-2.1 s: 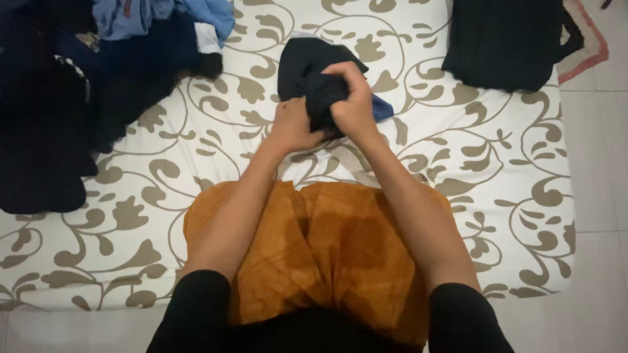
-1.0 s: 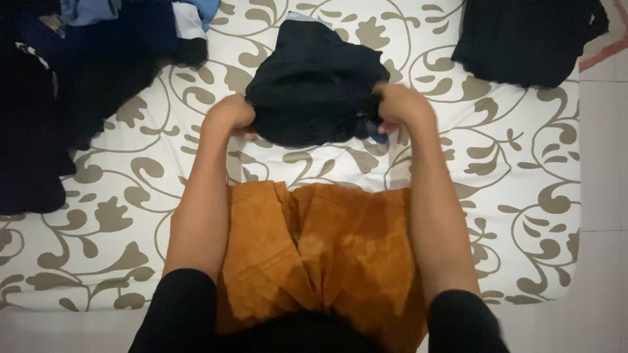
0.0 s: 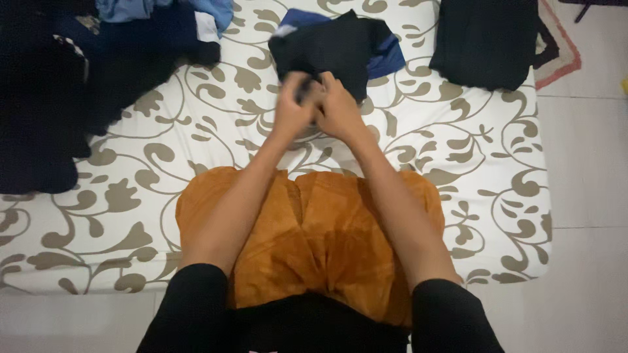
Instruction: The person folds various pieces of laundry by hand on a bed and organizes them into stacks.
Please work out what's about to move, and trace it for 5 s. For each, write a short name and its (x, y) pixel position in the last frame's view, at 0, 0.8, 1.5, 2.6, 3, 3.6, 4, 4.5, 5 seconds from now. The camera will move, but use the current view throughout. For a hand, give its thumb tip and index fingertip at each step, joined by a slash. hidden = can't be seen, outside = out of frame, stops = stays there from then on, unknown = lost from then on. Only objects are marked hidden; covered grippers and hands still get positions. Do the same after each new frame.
black track pants with blue panels: (334, 54) (329, 64) (336, 87) (312, 88) (318, 90) (304, 79) (306, 80) (280, 75) (308, 80)
left hand: (317, 95)/(313, 79) (301, 91)/(298, 76) (321, 121)/(326, 109) (255, 72)/(261, 78) (295, 109)/(290, 88) (275, 98)/(279, 92) (263, 89)/(244, 72) (244, 83)/(261, 81) (255, 86)/(248, 81)
right hand: (318, 99)/(323, 94) (333, 81)/(337, 79) (320, 93)/(322, 80) (352, 52)/(342, 50) (315, 109)/(326, 63) (378, 37)/(335, 30) (342, 105)/(372, 55) (341, 72)/(329, 71) (394, 67)/(386, 61)

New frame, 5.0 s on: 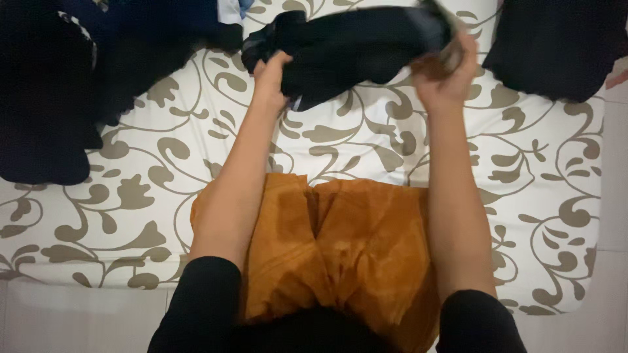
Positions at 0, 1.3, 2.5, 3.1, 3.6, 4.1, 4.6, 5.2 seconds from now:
black track pants with blue panels: (348, 49) (374, 66) (378, 75) (332, 57) (361, 44) (344, 50) (347, 48) (348, 27)
left hand: (288, 50)/(278, 43) (336, 85)/(337, 57) (355, 105)/(356, 83) (260, 27)/(285, 27) (336, 71)/(332, 52) (320, 72)/(329, 42) (267, 70)/(272, 51) (282, 68)/(276, 57)
right hand: (453, 45)/(442, 35) (382, 64)/(392, 49) (371, 65)/(380, 64) (392, 37)/(392, 30) (335, 84)/(337, 48) (373, 67)/(361, 42) (417, 59)/(410, 33) (406, 61)/(408, 49)

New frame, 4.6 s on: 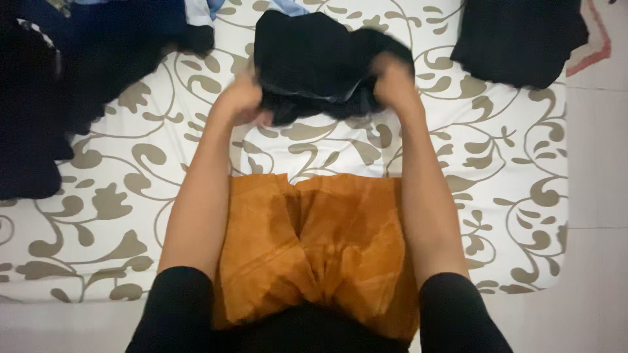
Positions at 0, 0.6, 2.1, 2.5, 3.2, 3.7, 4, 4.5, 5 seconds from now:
black track pants with blue panels: (324, 64) (323, 45) (340, 51) (349, 64) (344, 81) (331, 82) (302, 54) (325, 65) (325, 58)
left hand: (248, 87)/(252, 69) (263, 84)/(256, 74) (337, 101)/(333, 82) (330, 99)/(332, 75) (357, 135)/(350, 112) (270, 59)/(265, 66) (255, 50)/(253, 44) (278, 51)/(260, 28) (229, 48)/(228, 38)
right hand: (390, 72)/(382, 48) (380, 74)/(381, 63) (335, 106)/(346, 89) (343, 79)/(364, 57) (331, 104)/(336, 96) (321, 86)/(323, 85) (360, 34)/(358, 37) (350, 79)/(372, 27) (417, 24)/(405, 16)

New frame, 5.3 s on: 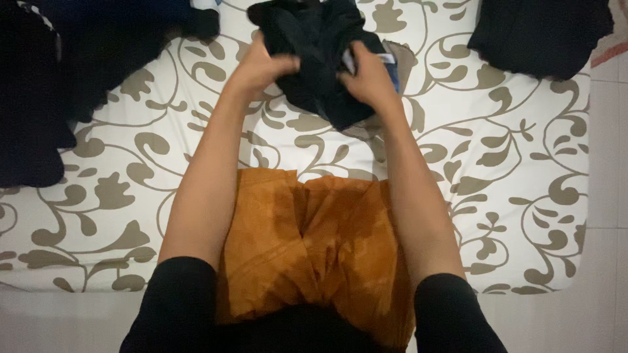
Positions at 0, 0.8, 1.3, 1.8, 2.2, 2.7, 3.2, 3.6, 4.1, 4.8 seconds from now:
black track pants with blue panels: (319, 59) (331, 53) (350, 64) (359, 54) (368, 55) (367, 67) (353, 63) (369, 82) (312, 60) (357, 52)
left hand: (284, 58)/(271, 25) (248, 45)/(236, 16) (293, 65)/(298, 34) (306, 55)/(306, 29) (328, 75)/(326, 34) (320, 79)/(331, 44) (308, 59)/(309, 44) (387, 136)/(380, 134) (197, 27)/(223, 14) (295, 41)/outside
right hand: (340, 71)/(354, 38) (404, 29)/(403, 15) (379, 50)/(370, 22) (341, 68)/(346, 53) (372, 69)/(367, 51) (364, 66)/(365, 53) (353, 74)/(351, 65) (351, 98)/(353, 91) (393, 23)/(387, 20) (399, 54)/(392, 21)

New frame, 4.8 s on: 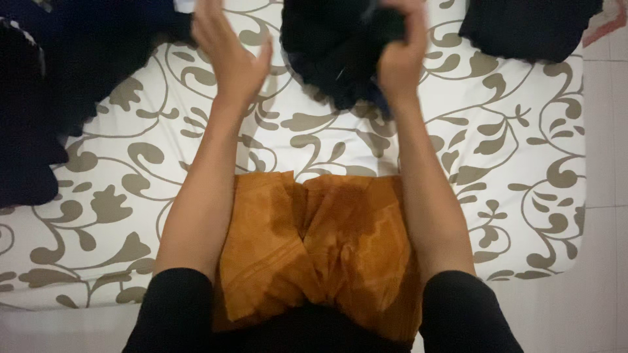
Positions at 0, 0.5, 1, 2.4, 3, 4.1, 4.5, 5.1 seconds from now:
black track pants with blue panels: (339, 47) (320, 35) (338, 27) outside (316, 42) (346, 41) (334, 35) outside
left hand: (275, 40)/outside (242, 31)/(229, 25) (273, 64)/(247, 27) unknown
right hand: (383, 45)/(372, 12) (410, 33)/outside (409, 45)/(409, 17) outside (379, 98)/(367, 85) (342, 98)/(333, 85) (342, 75)/(354, 58) outside

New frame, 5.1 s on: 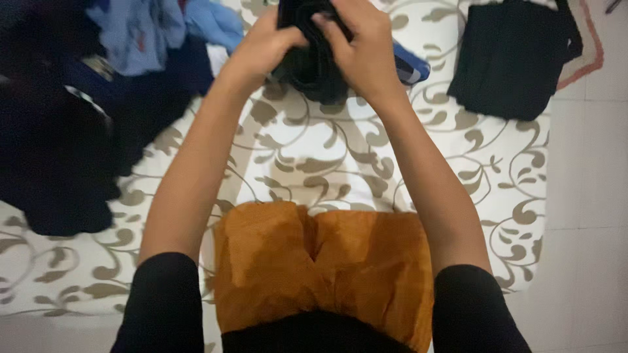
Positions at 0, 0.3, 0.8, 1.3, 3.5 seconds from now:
black track pants with blue panels: (316, 57) (255, 14) (228, 31) (261, 9) (329, 74)
left hand: (302, 44)/(309, 28) outside outside outside (288, 61)/(271, 54)
right hand: (323, 24)/(327, 2) outside outside (374, 33)/outside (376, 70)/(383, 61)

